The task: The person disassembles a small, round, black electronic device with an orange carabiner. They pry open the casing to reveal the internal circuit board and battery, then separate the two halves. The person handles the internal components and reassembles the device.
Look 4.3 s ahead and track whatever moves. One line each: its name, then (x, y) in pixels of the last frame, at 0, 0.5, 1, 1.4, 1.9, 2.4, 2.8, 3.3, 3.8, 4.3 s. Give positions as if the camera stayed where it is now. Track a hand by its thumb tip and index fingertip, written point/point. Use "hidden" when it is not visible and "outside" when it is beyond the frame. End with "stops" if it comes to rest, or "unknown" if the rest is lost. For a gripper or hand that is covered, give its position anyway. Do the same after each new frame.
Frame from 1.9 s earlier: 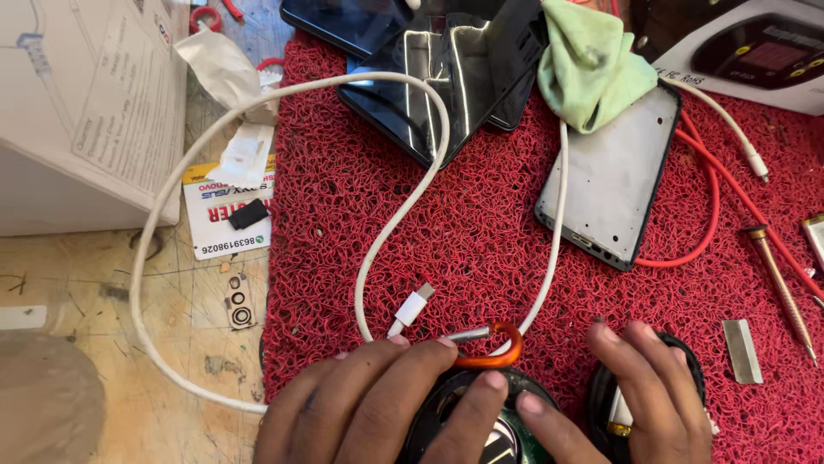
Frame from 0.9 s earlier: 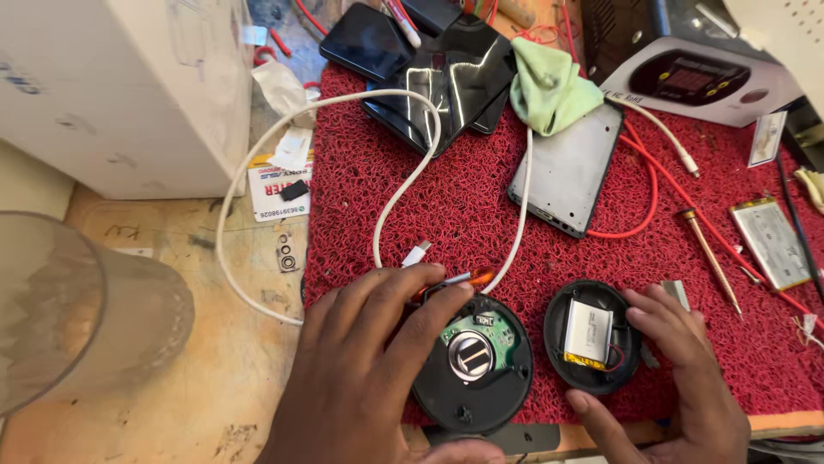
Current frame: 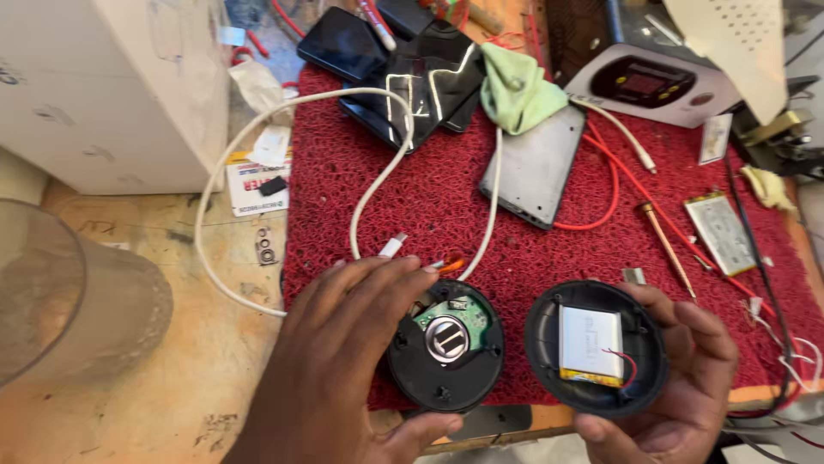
round black device body with green circuit board and orange carabiner: (444, 347) (446, 346) (452, 339) (456, 343) (461, 356) (464, 363) (469, 372) (472, 376) (470, 370) (468, 367)
round black cover with silver battery inside: (595, 348) (602, 353) (621, 356) (619, 357) (603, 363) (583, 373) (569, 382) (561, 389) (566, 400) (578, 385)
left hand: (457, 428)/(421, 272) (458, 432)/(417, 259) (474, 427)/(413, 250) (473, 432)/(416, 256) (468, 446)/(434, 266) (468, 444)/(446, 282) (475, 424)/(455, 300) (470, 429)/(465, 318) (478, 446)/(458, 310) outside/(442, 289)
right hand: (583, 414)/(688, 302) (577, 396)/(678, 317) (640, 415)/(666, 308) (675, 424)/(658, 295) (645, 430)/(646, 307) (585, 442)/(633, 325) (542, 447)/(619, 348) (532, 452)/(607, 344) (571, 457)/(610, 333) (628, 439)/(611, 312)

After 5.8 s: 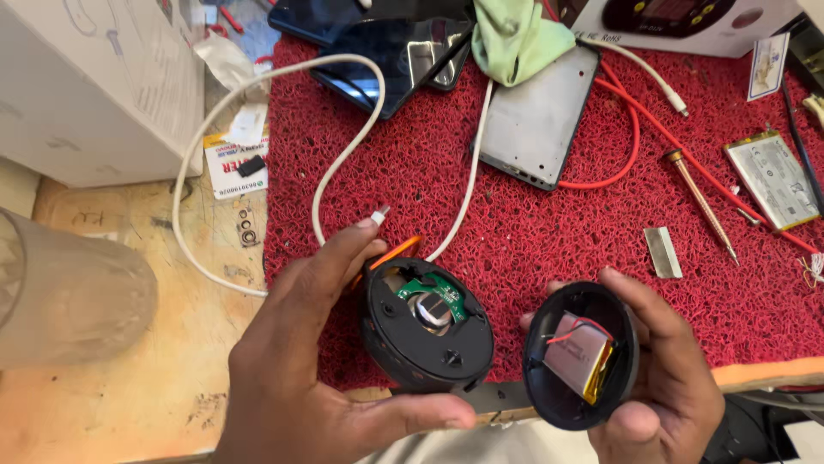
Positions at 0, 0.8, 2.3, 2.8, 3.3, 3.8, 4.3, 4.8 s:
round black device body with green circuit board and orange carabiner: (427, 325) (406, 369) (455, 395) (516, 425) (480, 438) (503, 462) (499, 458) (511, 441)
round black cover with silver battery inside: (581, 354) (565, 331) (483, 285) stops
left hand: (463, 426)/(359, 228) (335, 405)/(336, 242) (446, 399)/(422, 323) (493, 428)/(486, 416) (488, 422)/(481, 421) (503, 426)/(492, 371) (505, 428)/(487, 362) outside/(482, 325)
right hand: (638, 418)/(619, 282) (572, 298)/(564, 245) (512, 402)/(529, 376) (570, 434)/(577, 412) outside/(548, 445) (588, 415)/(566, 441) (570, 324)/(554, 395) (617, 281)/(567, 340)

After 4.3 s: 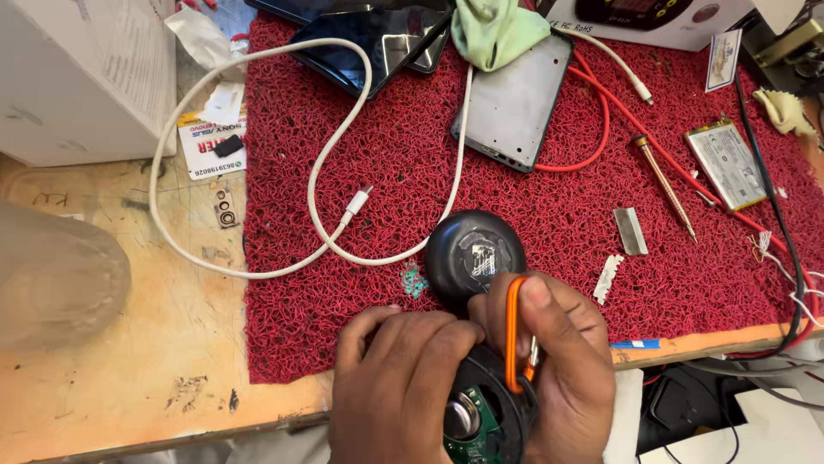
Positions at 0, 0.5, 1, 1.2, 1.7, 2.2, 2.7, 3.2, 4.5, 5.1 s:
round black device body with green circuit board and orange carabiner: (482, 412) (493, 393) (463, 362) (466, 362) (466, 356) (454, 362) (450, 359) (455, 356) stops
left hand: (487, 385)/(469, 325) (513, 446)/(466, 284) outside/(429, 273) (503, 450)/(445, 282) (505, 456)/(431, 273) (495, 452)/(422, 271) (497, 457)/(405, 273) (496, 446)/(421, 297) (500, 462)/(422, 277) outside/(417, 283)
right hand: (547, 285)/(532, 352) (589, 243)/(544, 299) (599, 247)/(529, 269) (616, 260)/(549, 302) (617, 266)/(548, 276) (610, 267)/(542, 285) (601, 266)/(537, 280) (596, 271)/(538, 280) (584, 274)/(532, 272) (584, 273)/(532, 280)

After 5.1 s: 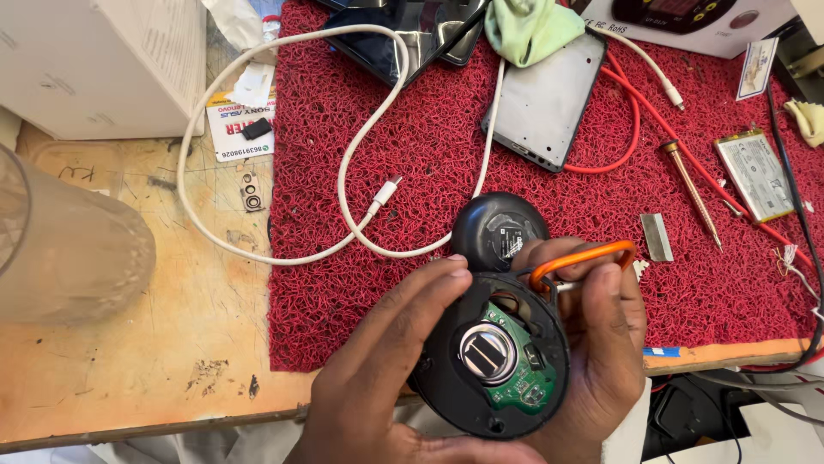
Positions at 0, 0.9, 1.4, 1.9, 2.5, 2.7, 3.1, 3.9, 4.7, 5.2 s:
round black device body with green circuit board and orange carabiner: (489, 354) (484, 351) (400, 303) (502, 317) (546, 299) (546, 295) (545, 298) (547, 282) (530, 266) (522, 264)
round black cover with silver battery inside: (500, 237) (500, 237) (503, 251) (655, 233) (682, 272) (685, 284) (725, 285) (696, 287) (694, 285) (690, 319)
left hand: outside/(453, 275) (531, 460)/(435, 263) (476, 350)/(327, 234) (567, 390)/(459, 225) (586, 387)/(527, 231) (578, 375)/(526, 222) (553, 362)/(532, 223) (539, 351)/(534, 209) (538, 330)/(531, 223) (549, 302)/(524, 248)
right hand: (621, 274)/(565, 278) (612, 274)/(565, 257) (489, 313)/(547, 215) (786, 285)/(661, 204) (811, 357)/(695, 214) (802, 375)/(690, 222) outside/(770, 209) (677, 356)/(768, 216) (641, 326)/(761, 241) (677, 271)/(631, 235)

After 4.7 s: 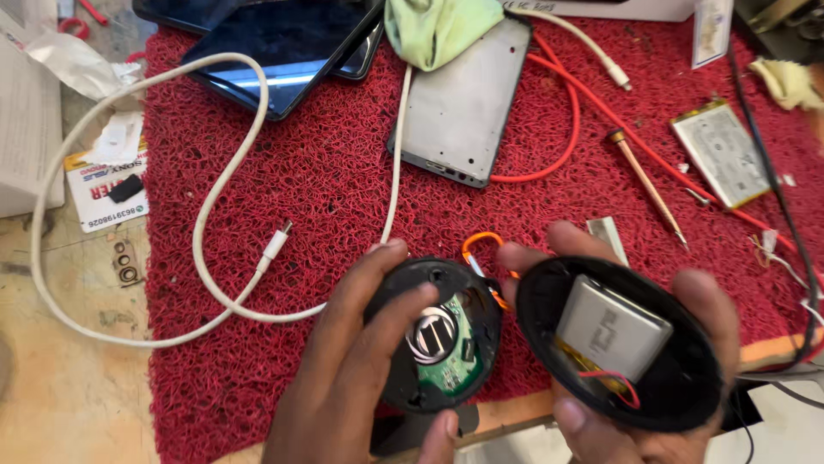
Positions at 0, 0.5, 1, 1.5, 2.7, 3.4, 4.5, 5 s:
round black device body with green circuit board and orange carabiner: (434, 335) (430, 331) (445, 339) (442, 345) (446, 349) (398, 376) (380, 393) (381, 389)
round black cover with silver battery inside: (617, 342) (644, 349) (630, 341) (621, 331) (607, 327) (439, 368) (401, 380) (402, 380)
left hand: (454, 406)/(424, 289) (459, 374)/(431, 309) (488, 417)/(423, 302) (490, 425)/(411, 302) (510, 428)/(422, 289) outside/(323, 266) (408, 462)/(322, 287) (407, 459)/(322, 280)
right hand: (557, 400)/(682, 288) (619, 303)/(580, 253) (718, 340)/(680, 277) (697, 410)/(692, 298) (678, 398)/(669, 272) (403, 449)/(421, 322) outside/(368, 395) outside/(361, 410)

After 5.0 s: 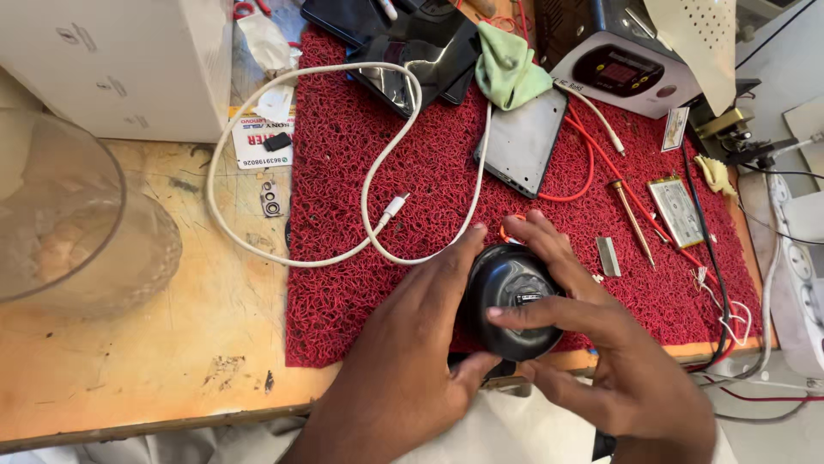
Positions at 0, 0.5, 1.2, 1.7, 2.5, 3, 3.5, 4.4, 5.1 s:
round black device body with green circuit board and orange carabiner: (498, 305) (506, 306) (503, 301) (513, 304) (521, 306) (524, 310) (560, 305) (602, 335) (578, 292)
round black cover with silver battery inside: (512, 302) (518, 302) (516, 297) (524, 300) (531, 303) (534, 305) (566, 299) (609, 333) (587, 287)
left hand: (498, 367)/(471, 223) (502, 370)/(481, 228) (501, 362)/(477, 231) (510, 362)/(493, 243) (513, 367)/(500, 249) (522, 379)/(514, 251) (587, 351)/(594, 257) (623, 312)/(623, 277) (561, 290)/(598, 239)
right hand: (518, 376)/(491, 313) (502, 350)/(537, 280) (508, 350)/(531, 277) (513, 355)/(529, 291) (524, 358)/(534, 280) (557, 348)/(568, 298) (622, 318)/(623, 303) (526, 277)/(494, 241) (586, 267)/(543, 209)

